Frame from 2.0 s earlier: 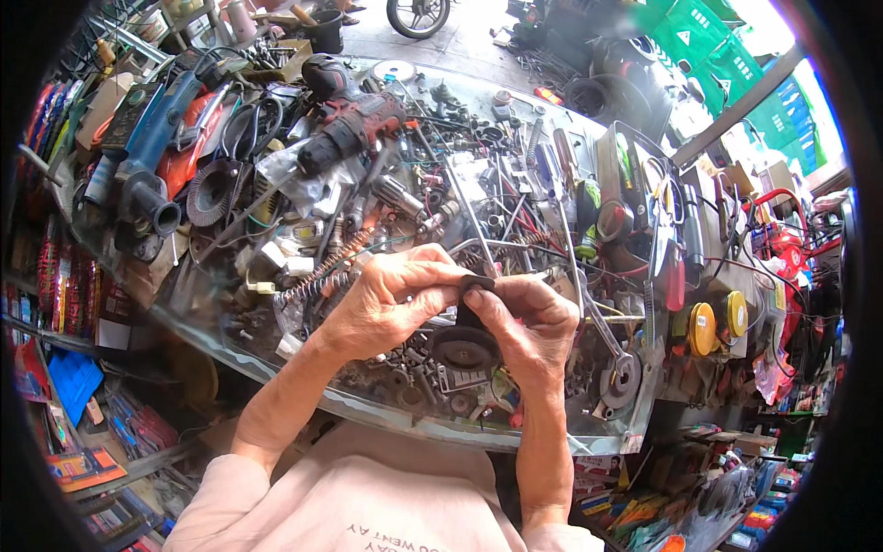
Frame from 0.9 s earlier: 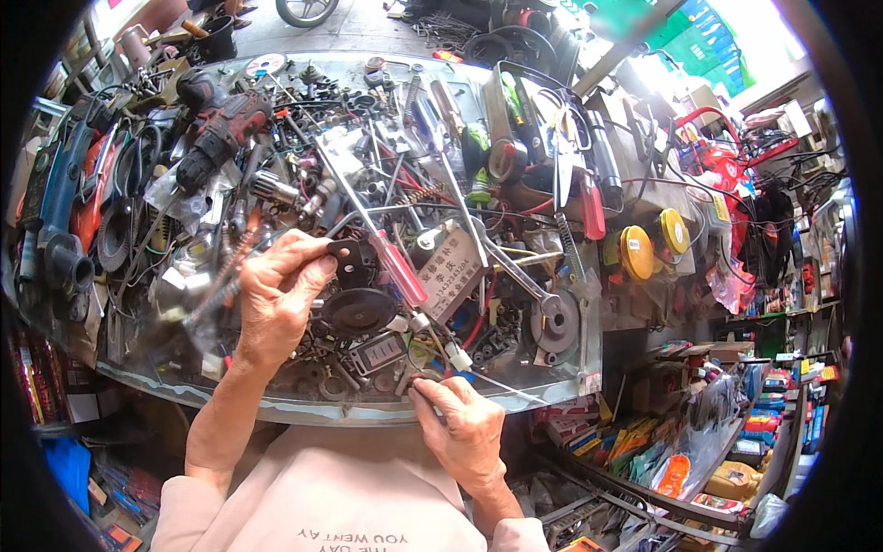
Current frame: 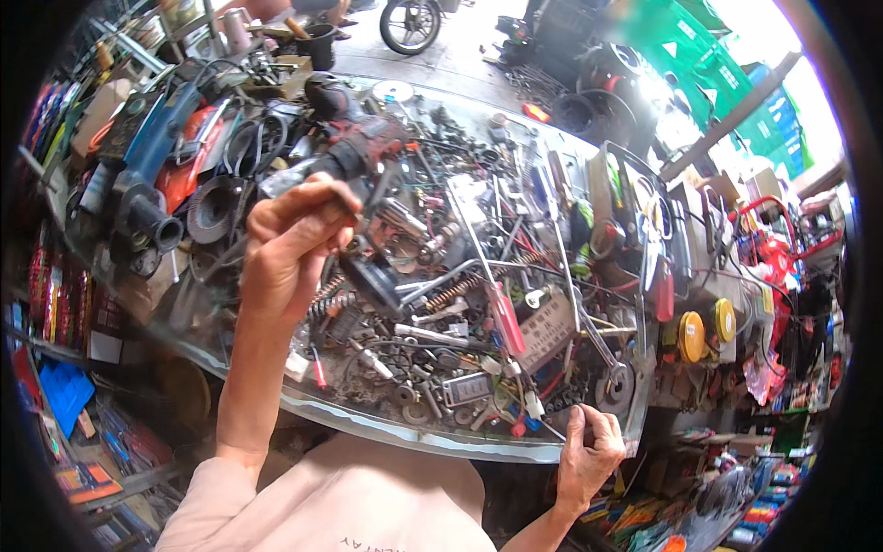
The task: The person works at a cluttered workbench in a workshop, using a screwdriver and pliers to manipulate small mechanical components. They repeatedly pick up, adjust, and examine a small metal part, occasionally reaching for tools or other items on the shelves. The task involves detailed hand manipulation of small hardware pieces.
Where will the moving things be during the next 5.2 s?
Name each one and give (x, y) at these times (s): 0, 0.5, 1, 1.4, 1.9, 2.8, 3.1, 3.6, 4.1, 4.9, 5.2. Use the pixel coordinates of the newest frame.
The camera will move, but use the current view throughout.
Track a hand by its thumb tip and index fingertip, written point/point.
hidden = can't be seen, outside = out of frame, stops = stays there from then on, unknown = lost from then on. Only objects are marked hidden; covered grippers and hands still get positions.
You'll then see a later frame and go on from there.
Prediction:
black disc horn with mounting bracket: (368, 273) (354, 268) (348, 267) (349, 267) (344, 266) (358, 280) (366, 286) (393, 318) (419, 328) (486, 363) (485, 365)
left hand: (327, 211)/(342, 190) (315, 212)/(328, 198) (314, 212)/(324, 198) (316, 211)/(328, 205) (310, 211)/(322, 199) (335, 226)/(347, 220) (351, 239)/(362, 225) (391, 276)/(403, 259) (420, 293)/(429, 278) (491, 337)/(504, 321) (489, 340)/(501, 324)
right hand: (578, 412)/(584, 409) (435, 365)/(438, 350) (397, 369)/(383, 333) (381, 349)/(382, 341) (386, 351)/(377, 326) (482, 355)/(485, 340) (483, 353)/(487, 343) (465, 344)/(471, 330) (510, 354)/(522, 352) (502, 357)/(517, 347) (504, 356)/(518, 346)

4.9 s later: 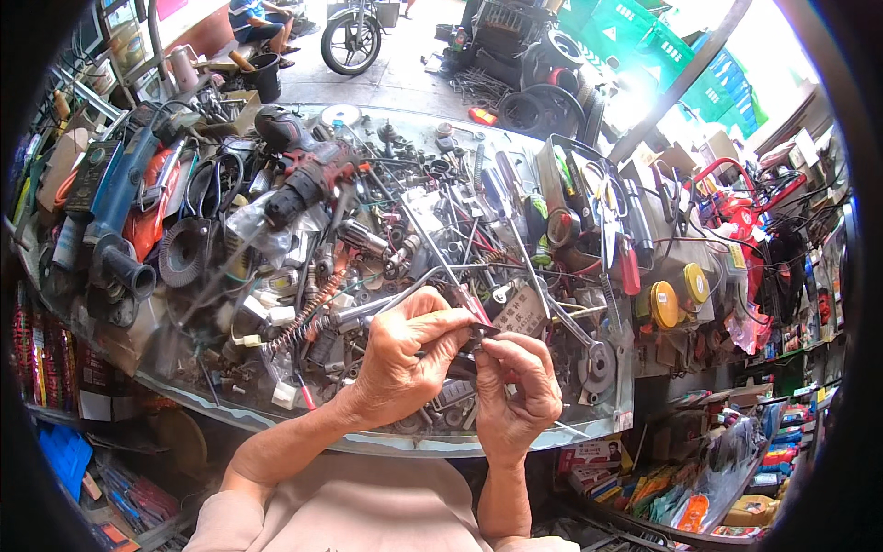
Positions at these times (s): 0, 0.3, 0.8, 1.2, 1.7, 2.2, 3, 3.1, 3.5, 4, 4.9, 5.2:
black disc horn with mounting bracket: (464, 362) (463, 363) (457, 366) (456, 371) (428, 373) (428, 369) (427, 369) (428, 369) (436, 373) (436, 377) (431, 379) (428, 381)
left hand: (464, 336)/(473, 319) (462, 340)/(471, 323) (455, 342)/(465, 326) (463, 339)/(465, 321) (453, 343)/(454, 330) (447, 342)/(453, 326) (447, 338)/(452, 320) (446, 339)/(451, 321) (452, 339)/(455, 326) (454, 342)/(458, 327) stops
right hand: (477, 353)/(490, 341) (480, 352)/(490, 340) (472, 343)/(492, 332) (474, 351)/(489, 343) (442, 374)/(454, 362) (443, 369)/(459, 359) (446, 367)/(460, 355) (446, 368)/(460, 356) (456, 366)/(474, 363) (459, 373)/(473, 368) (452, 369)/(467, 371) (450, 374)/(465, 378)

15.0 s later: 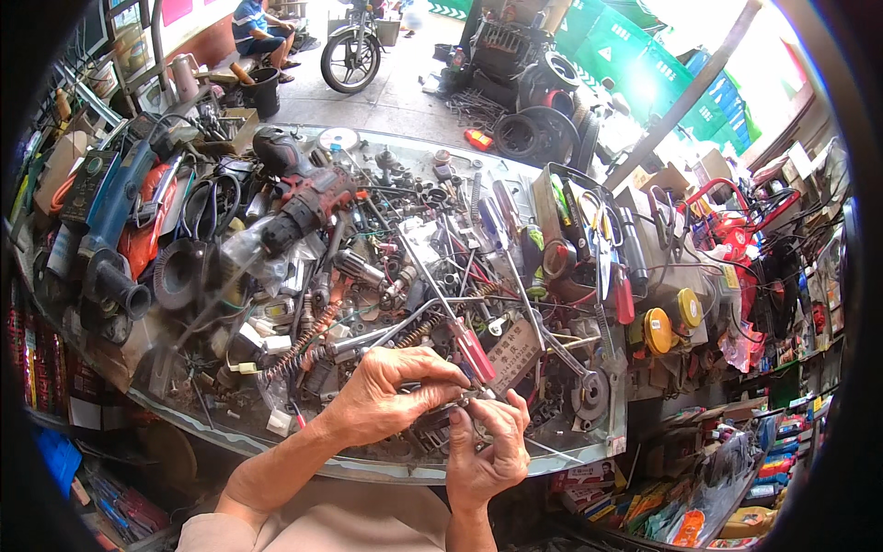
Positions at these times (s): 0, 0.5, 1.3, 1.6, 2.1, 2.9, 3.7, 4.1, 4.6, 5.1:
small silver nut: (466, 399) (464, 400) (468, 401) (467, 401) (470, 402) (470, 404) (467, 401) (466, 402) (459, 389) (452, 375)
short silver bolt: hidden hidden hidden hidden hidden hidden (465, 399) (464, 400) (457, 387) (451, 375)
left hand: (456, 397)/(465, 381) (457, 395)/(464, 384) (457, 400)/(467, 385) (457, 401)/(466, 388) (456, 405)/(467, 393) (456, 406)/(470, 392) (457, 395)/(474, 376) (459, 398)/(477, 381) (448, 405)/(469, 377) (444, 374)/(462, 360)
right hand: (452, 410)/(471, 407) (451, 409)/(469, 404) (456, 416)/(472, 408) (455, 416)/(472, 410) (460, 417)/(472, 411) (472, 408)/(470, 409) (467, 407)/(467, 411) (469, 409)/(469, 412) (464, 396)/(467, 395) (612, 421)/(625, 411)

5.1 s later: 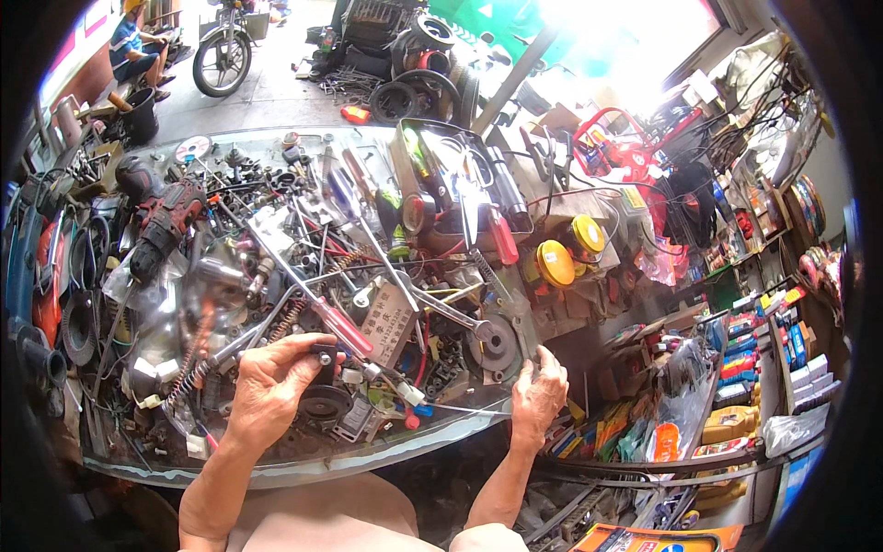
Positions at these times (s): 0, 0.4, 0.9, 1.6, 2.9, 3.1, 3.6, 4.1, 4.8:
black disc horn with mounting bracket: (323, 396) (316, 384) (320, 409) (326, 415) (311, 413) (296, 416) (298, 420) (302, 424) (311, 410)
small steel open-end wrench: (528, 348) (520, 342) (379, 407) (315, 394) (336, 391) (348, 389) (328, 405) (306, 405) (316, 390)
small silver nut: (326, 359) (309, 333) (333, 352) (341, 362) (315, 353) (296, 352) (292, 364) (295, 377) (300, 367)
short silver bolt: (324, 359) (307, 332) (331, 351) (340, 362) (312, 354) (293, 353) (288, 365) (291, 377) (298, 369)
left hand: (317, 359)/(331, 340) (303, 338)/(314, 319) (322, 357)/(334, 339) (335, 367)/(351, 345) (305, 359)/(333, 335) (288, 361)/(316, 331) (285, 371)/(307, 349) (287, 377)/(306, 364) (287, 365)/(292, 305)
right hand: (529, 362)/(541, 349) (534, 363)/(538, 349) (452, 396)/(448, 384) (400, 389)/(394, 381) (408, 397)/(406, 385) (403, 400)/(401, 390) (364, 417)/(363, 397) (363, 419)/(354, 395) (341, 405)/(335, 380)

